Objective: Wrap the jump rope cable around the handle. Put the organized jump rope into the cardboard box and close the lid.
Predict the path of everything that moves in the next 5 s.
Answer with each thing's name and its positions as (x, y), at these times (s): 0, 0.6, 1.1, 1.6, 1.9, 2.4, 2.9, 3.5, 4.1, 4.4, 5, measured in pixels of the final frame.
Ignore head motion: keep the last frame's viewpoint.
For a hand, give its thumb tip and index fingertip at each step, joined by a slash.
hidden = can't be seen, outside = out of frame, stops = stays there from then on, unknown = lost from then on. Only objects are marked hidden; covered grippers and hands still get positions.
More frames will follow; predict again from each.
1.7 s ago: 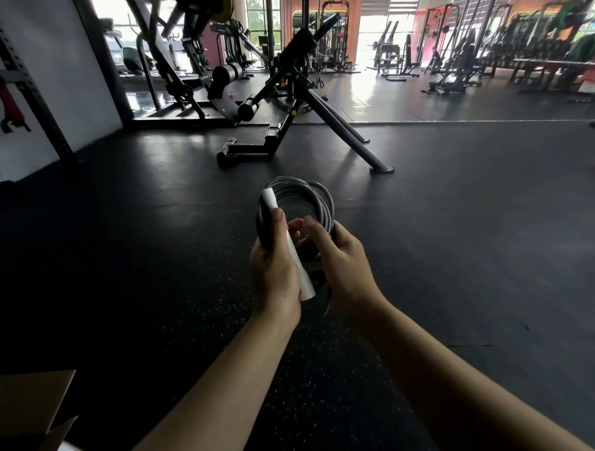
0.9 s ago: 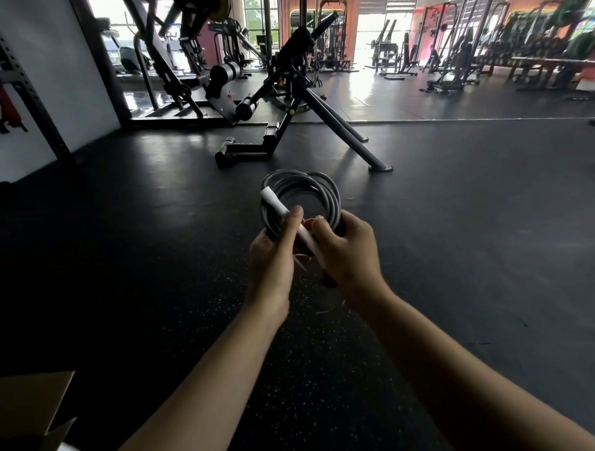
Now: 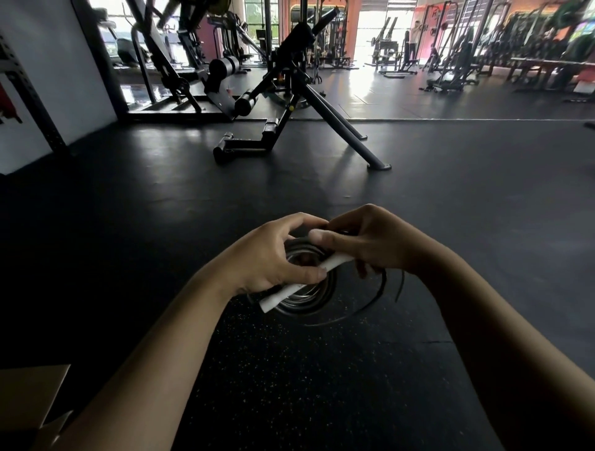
gray jump rope with white handle: (305, 277) (295, 210) (300, 214) (309, 220) (315, 253) (318, 272) (285, 240) (23, 319) outside outside outside
left hand: (322, 275)/(329, 231) (285, 200)/(277, 194) (282, 210)/(274, 205) (290, 205)/(271, 206) (290, 212)/(268, 166) (320, 283)/(317, 265) (297, 243)/(290, 225) (24, 314)/(33, 293) outside outside outside
right hand: (312, 230)/(324, 254) (335, 185)/(285, 216) (302, 214)/(298, 225) (308, 217)/(310, 224) (307, 241)/(310, 244) (311, 241)/(315, 236) (315, 214)/(300, 207) (94, 264)/(68, 268) outside outside outside

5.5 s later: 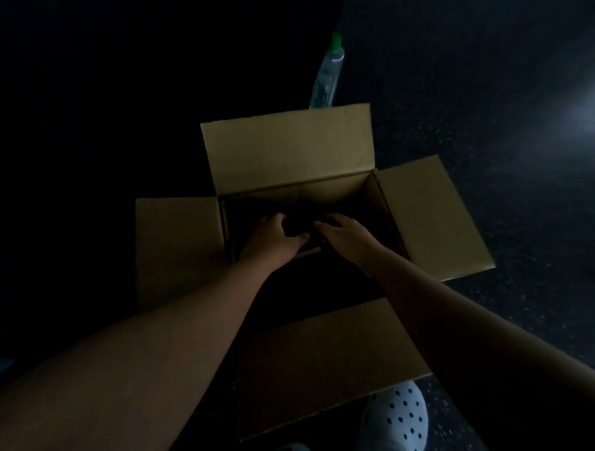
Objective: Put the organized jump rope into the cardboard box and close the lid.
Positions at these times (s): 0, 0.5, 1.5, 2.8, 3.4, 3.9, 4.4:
gray jump rope with white handle: (308, 247) (288, 266) hidden hidden hidden hidden hidden
brown cardboard box: (311, 265) (311, 265) (340, 260) (312, 259) (317, 260) (321, 260) (312, 247)
left hand: (307, 231)/(287, 216) (244, 236)/(197, 198) (315, 225)/(286, 194) (304, 173)/(288, 137) (300, 146)/(277, 109) (310, 189)/(303, 188) (302, 245)/(298, 238)
right hand: (311, 223)/(317, 221) (395, 230)/(402, 210) (382, 211)/(429, 168) (300, 281)/(298, 231) unknown

